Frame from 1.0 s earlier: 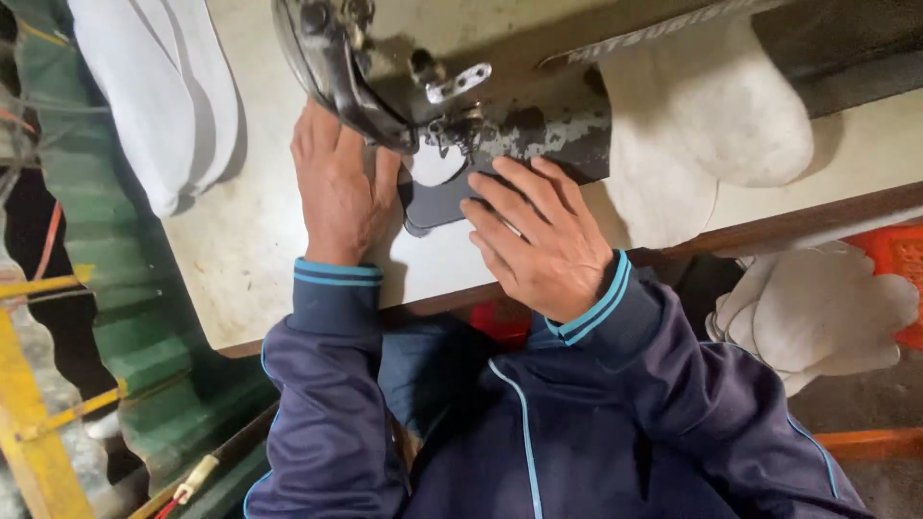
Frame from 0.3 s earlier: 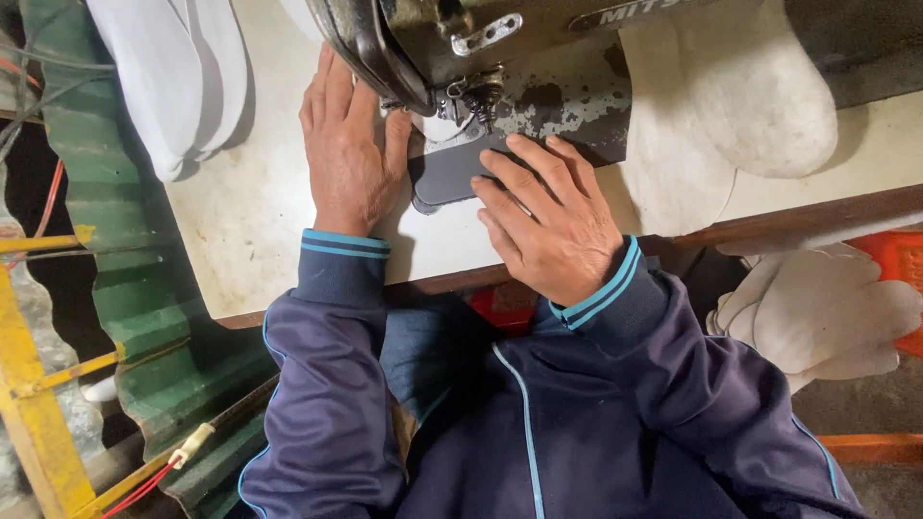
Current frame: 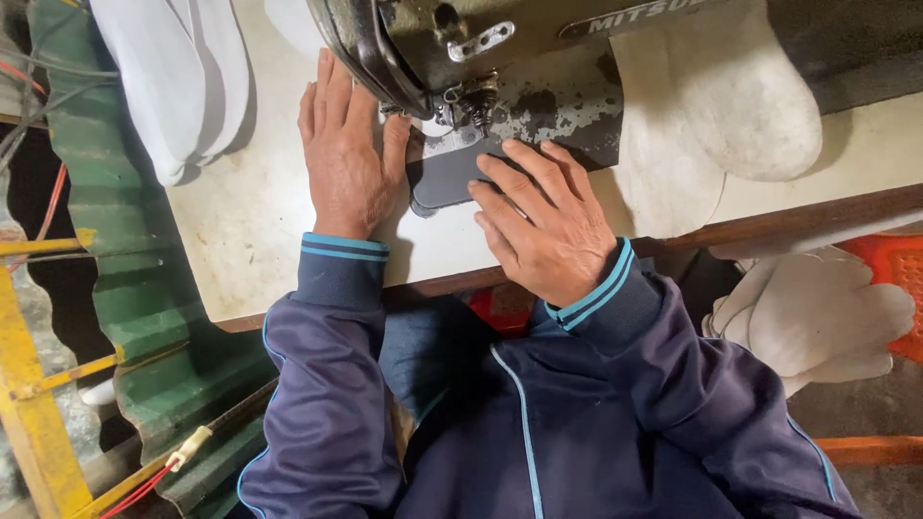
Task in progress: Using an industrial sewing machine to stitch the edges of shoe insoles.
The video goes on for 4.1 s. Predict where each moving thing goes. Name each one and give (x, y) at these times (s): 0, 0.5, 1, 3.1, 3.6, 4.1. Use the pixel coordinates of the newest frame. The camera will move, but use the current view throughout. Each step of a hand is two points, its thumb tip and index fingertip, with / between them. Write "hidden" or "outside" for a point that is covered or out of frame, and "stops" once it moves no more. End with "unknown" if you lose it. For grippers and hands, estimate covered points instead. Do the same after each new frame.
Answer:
white insole: (320, 43) (304, 48) (298, 39) (150, 73) (123, 57) (123, 57)
white insole: (810, 310) (810, 310) (810, 310) (810, 310) (859, 333) (499, 256)
left hand: (400, 113)/(378, 60) (401, 110)/(374, 90) (394, 113)/(372, 73) (230, 168)/(202, 134) (370, 197)/(335, 161) unknown

